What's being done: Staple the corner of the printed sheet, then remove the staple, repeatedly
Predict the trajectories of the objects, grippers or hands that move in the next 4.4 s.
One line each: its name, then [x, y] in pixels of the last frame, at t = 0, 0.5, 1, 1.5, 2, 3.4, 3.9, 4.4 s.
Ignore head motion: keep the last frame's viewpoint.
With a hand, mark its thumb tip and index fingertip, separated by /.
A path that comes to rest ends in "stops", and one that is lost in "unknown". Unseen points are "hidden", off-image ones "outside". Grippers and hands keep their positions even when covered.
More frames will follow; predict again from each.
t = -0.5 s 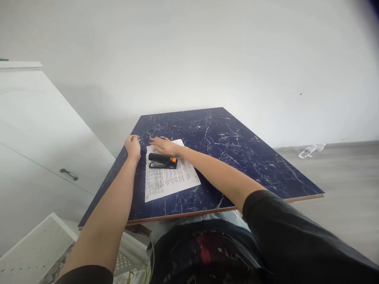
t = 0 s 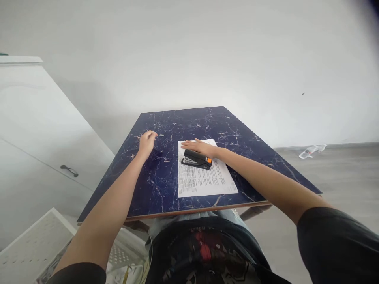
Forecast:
black stapler with orange button: [197, 160] [195, 159] [198, 149] [197, 149] [194, 143] [200, 148] stops
left hand: [155, 135]/[158, 138] [181, 160]/[184, 153] [182, 158]/[184, 151] [181, 158]/[184, 149] [173, 134]/[176, 138] [183, 138]/[181, 137] [165, 142]/[166, 137] [161, 143]/[164, 143]
right hand: [188, 151]/[179, 148] [203, 162]/[203, 159] [204, 149]/[202, 151] [206, 146]/[201, 147] [197, 144]/[190, 142] [192, 140]/[191, 141] [223, 129]/[225, 131] [224, 127]/[223, 129]

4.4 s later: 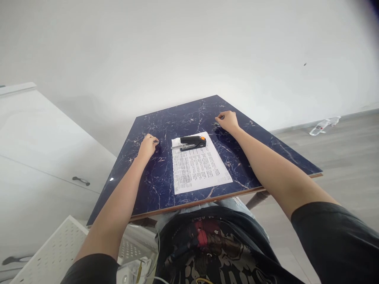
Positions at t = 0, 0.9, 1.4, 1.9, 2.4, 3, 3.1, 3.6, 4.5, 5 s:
black stapler with orange button: [192, 142] [192, 142] [192, 142] [192, 142] [187, 147] [236, 147] [241, 151] [226, 165] [209, 164] [208, 164]
printed paper sheet: [198, 162] [198, 162] [198, 162] [198, 162] [202, 170] [200, 163] [200, 164] [190, 166] [180, 160] [180, 160]
small strip of staples: [158, 141] [176, 146] [177, 146] hidden hidden hidden hidden hidden hidden hidden
left hand: [156, 143]/[159, 143] [179, 148]/[177, 146] [180, 147]/[177, 146] [177, 150]/[177, 148] [181, 150]/[182, 141] [173, 149]/[170, 147] [172, 149]/[170, 145] [203, 167]/[209, 157] [197, 175]/[207, 165] [198, 175]/[208, 165]
right hand: [216, 118]/[216, 120] [206, 125]/[206, 127] [205, 127]/[205, 129] [200, 126]/[202, 129] [184, 152]/[184, 148] [230, 150]/[231, 148] [236, 156]/[237, 153] [218, 170]/[219, 166] [204, 155]/[213, 166] [204, 156]/[212, 166]

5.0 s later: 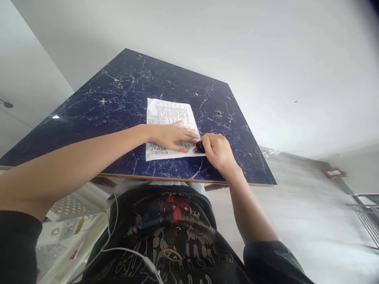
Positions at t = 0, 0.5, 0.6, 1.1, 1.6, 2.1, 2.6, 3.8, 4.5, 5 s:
black stapler with orange button: [202, 147] [200, 147] [199, 148] [210, 145] [220, 143] [228, 145] [225, 142] [221, 140] [182, 131] [150, 124]
printed paper sheet: [173, 129] [173, 129] [173, 129] [173, 129] [173, 129] [173, 129] [174, 131] [210, 141] [171, 134] [140, 131]
left hand: [189, 153]/[199, 147] [187, 152]/[199, 145] [187, 152]/[199, 145] [187, 152]/[199, 145] [186, 152]/[198, 146] [185, 151]/[196, 147] [181, 124]/[189, 121] [149, 101]/[148, 98] [114, 85]/[117, 77] [100, 80]/[104, 72]
right hand: [204, 136]/[208, 150] [202, 137]/[206, 151] [201, 137]/[205, 151] [195, 140]/[197, 149] [229, 127]/[225, 137] unknown

